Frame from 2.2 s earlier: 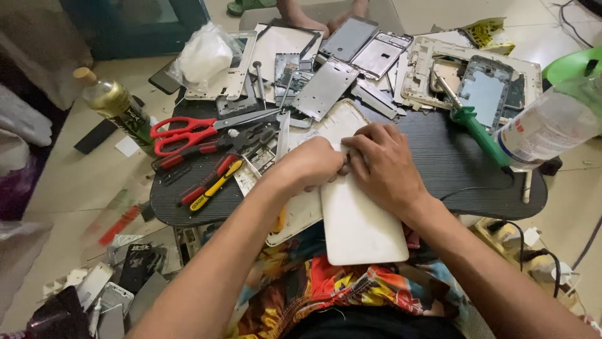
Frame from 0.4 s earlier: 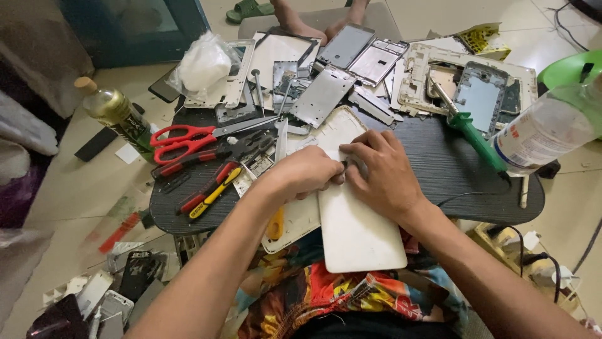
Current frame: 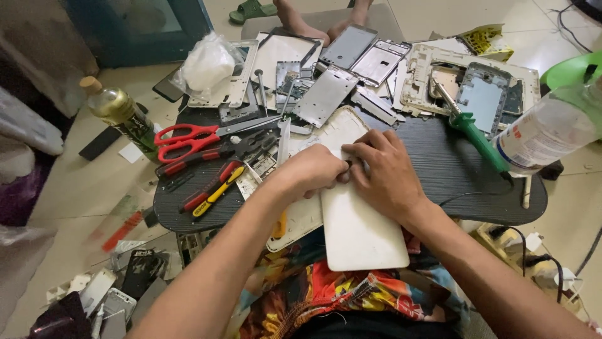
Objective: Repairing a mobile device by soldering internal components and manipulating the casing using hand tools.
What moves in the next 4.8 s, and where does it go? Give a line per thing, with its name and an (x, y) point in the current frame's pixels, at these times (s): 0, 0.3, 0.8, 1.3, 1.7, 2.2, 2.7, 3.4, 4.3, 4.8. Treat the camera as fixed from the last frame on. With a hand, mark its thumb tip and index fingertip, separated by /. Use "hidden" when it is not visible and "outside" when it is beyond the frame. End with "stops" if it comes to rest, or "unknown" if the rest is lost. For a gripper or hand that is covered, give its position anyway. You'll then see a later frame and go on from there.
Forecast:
left hand: (339, 174)/(339, 185) (344, 168)/(340, 180) (339, 174)/(337, 188) (336, 177)/(336, 187) (341, 177)/(341, 188) (341, 173)/(342, 187) (333, 166)/(335, 180) (350, 177)/(344, 188) (345, 169)/(339, 184) (346, 164)/(337, 166)
right hand: (354, 160)/(343, 146) (361, 151)/(341, 145) (361, 149)/(341, 143) (359, 152)/(342, 146) (360, 153)/(344, 147) (360, 152)/(345, 146) (358, 153)/(343, 145) (358, 153)/(343, 145) (359, 156)/(347, 143) (352, 158)/(343, 149)

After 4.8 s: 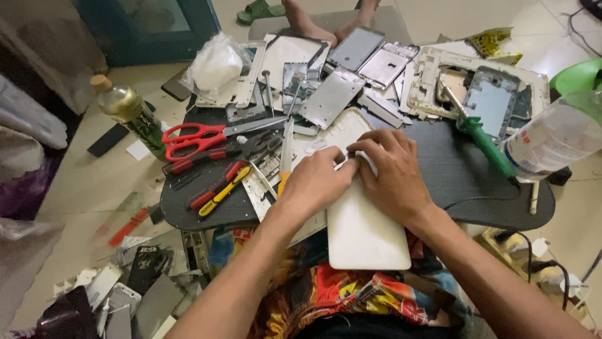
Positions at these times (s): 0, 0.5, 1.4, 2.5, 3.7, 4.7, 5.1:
white tablet back cover: (367, 210) (367, 208) (365, 208) (368, 210) (368, 210) (350, 190) (351, 196)
small metal blade tool: (342, 162) hidden hidden (355, 166) (354, 160) (316, 130) (314, 136)
left hand: (352, 165)/(342, 166) (352, 156)/(348, 172) (339, 164)/(340, 179) (346, 164)/(340, 179) (350, 163)/(339, 179) (337, 139)/(323, 156) (336, 150)/(326, 164)
right hand: (358, 158)/(349, 149) (360, 152)/(354, 148) (355, 161)/(346, 153) (373, 154)/(359, 146) (372, 152)/(358, 147) (367, 145)/(367, 129) (360, 155)/(364, 135)

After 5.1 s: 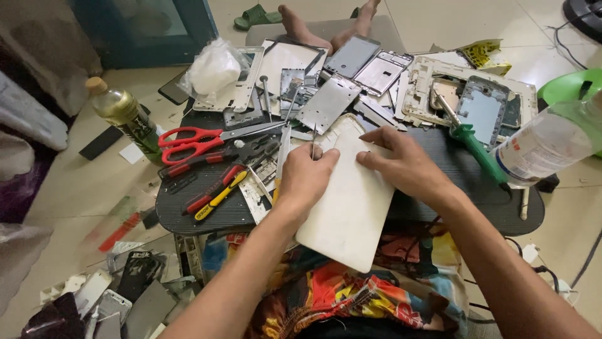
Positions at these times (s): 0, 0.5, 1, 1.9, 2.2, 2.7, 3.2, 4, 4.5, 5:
white tablet back cover: (350, 201) (352, 203) (351, 200) (347, 199) (347, 198) (349, 200) (347, 199) (345, 200) (356, 182) (376, 192)
small metal blade tool: (314, 141) (314, 147) (309, 154) (310, 152) (312, 150) (312, 149) (310, 150) (310, 153) (301, 149) (340, 155)
left hand: (336, 155)/(326, 169) (334, 158)/(325, 171) (330, 156)/(318, 175) (328, 157)/(321, 174) (328, 159)/(323, 175) (330, 158)/(322, 175) (327, 158)/(321, 176) (326, 158)/(322, 175) (322, 152)/(316, 170) (334, 156)/(327, 167)
right hand: (359, 161)/(363, 142) (372, 154)/(368, 143) (365, 146)/(366, 137) (352, 157)/(367, 140) (354, 155)/(369, 144) (355, 150)/(368, 143) (353, 157)/(366, 143) (352, 155)/(366, 144) (353, 146)/(366, 145) (360, 153)/(374, 153)

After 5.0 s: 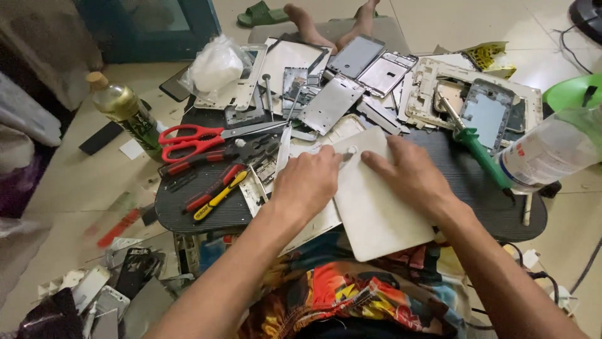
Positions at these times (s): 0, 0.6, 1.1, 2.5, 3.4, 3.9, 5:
white tablet back cover: (378, 196) (384, 199) (402, 175) (347, 159) (396, 174) (387, 166) (391, 170)
small metal blade tool: (343, 158) (348, 161) (344, 159) hidden (336, 144) (330, 142) (331, 149)
left hand: (337, 159)/(330, 169) (331, 160)/(329, 166) (343, 157)/(343, 175) (318, 129)/(335, 148) (334, 148)/(344, 166) (326, 143)/(333, 166) (329, 153)/(340, 167)
right hand: (364, 156)/(378, 156) (374, 160)/(377, 137) (370, 143)/(369, 121) (373, 129)/(337, 121) (411, 149)/(371, 161) (409, 143)/(364, 151) (391, 153)/(364, 147)

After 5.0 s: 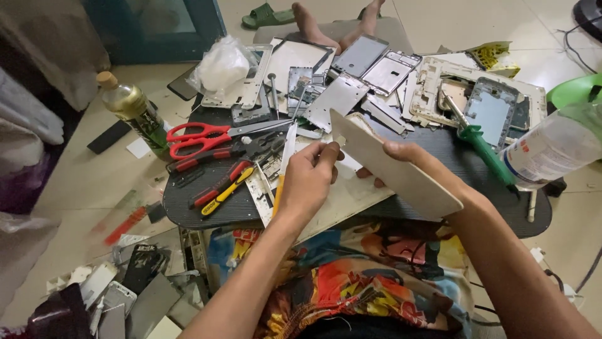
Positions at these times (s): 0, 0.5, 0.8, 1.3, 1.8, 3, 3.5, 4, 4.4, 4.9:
white tablet back cover: (395, 166) (407, 162) (411, 163) (390, 178) (402, 177) (397, 173) (401, 174) (392, 177) (397, 174) (416, 156)
small metal blade tool: (336, 144) (343, 148) (346, 146) (344, 147) (342, 149) (347, 149) (344, 146) (341, 143) (338, 140) (350, 134)
left hand: (334, 148)/(345, 162) (339, 147)/(352, 162) (340, 145)/(353, 159) (335, 154)/(332, 168) (343, 155)/(346, 171) (337, 163)/(334, 168) (344, 146)/(348, 170) (346, 148)/(339, 163) (346, 142)/(345, 168) (349, 134)/(352, 159)
right hand: (396, 148)/(367, 144) (422, 127)/(376, 136) (425, 124)/(371, 133) (373, 160)/(360, 165) (400, 150)/(373, 169) (386, 144)/(380, 163) (390, 136)/(361, 151) (371, 143)/(367, 162) (381, 140)/(368, 153) (412, 114)/(378, 127)

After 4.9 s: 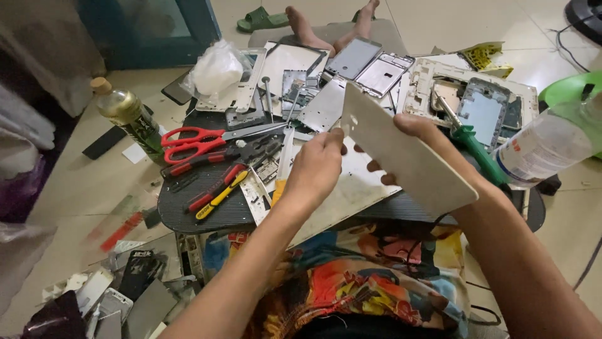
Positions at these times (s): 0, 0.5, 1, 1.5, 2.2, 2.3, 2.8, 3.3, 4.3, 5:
white tablet back cover: (407, 153) (394, 169) (375, 182) (383, 168) (403, 164) (402, 163) (396, 162) (399, 165) (383, 172) (381, 199)
small metal blade tool: (342, 132) (337, 142) (332, 148) (333, 140) (335, 146) (335, 145) (329, 142) (331, 147) (320, 140) (328, 146)
left hand: (341, 132)/(345, 157) (332, 148)/(341, 167) (330, 147)/(341, 169) (330, 143)/(339, 162) (331, 150)/(339, 163) (330, 148)/(339, 161) (331, 147)/(337, 154) (334, 149)/(332, 162) (322, 144)/(329, 153) (332, 154)/(331, 155)
right hand: (401, 110)/(370, 125) (392, 135)/(367, 154) (356, 163)/(350, 156) (359, 155)/(353, 142) (411, 116)/(365, 148) (408, 115)/(364, 147) (396, 122)/(363, 152) (400, 113)/(363, 155) (348, 174)/(376, 125) (366, 152)/(367, 143)

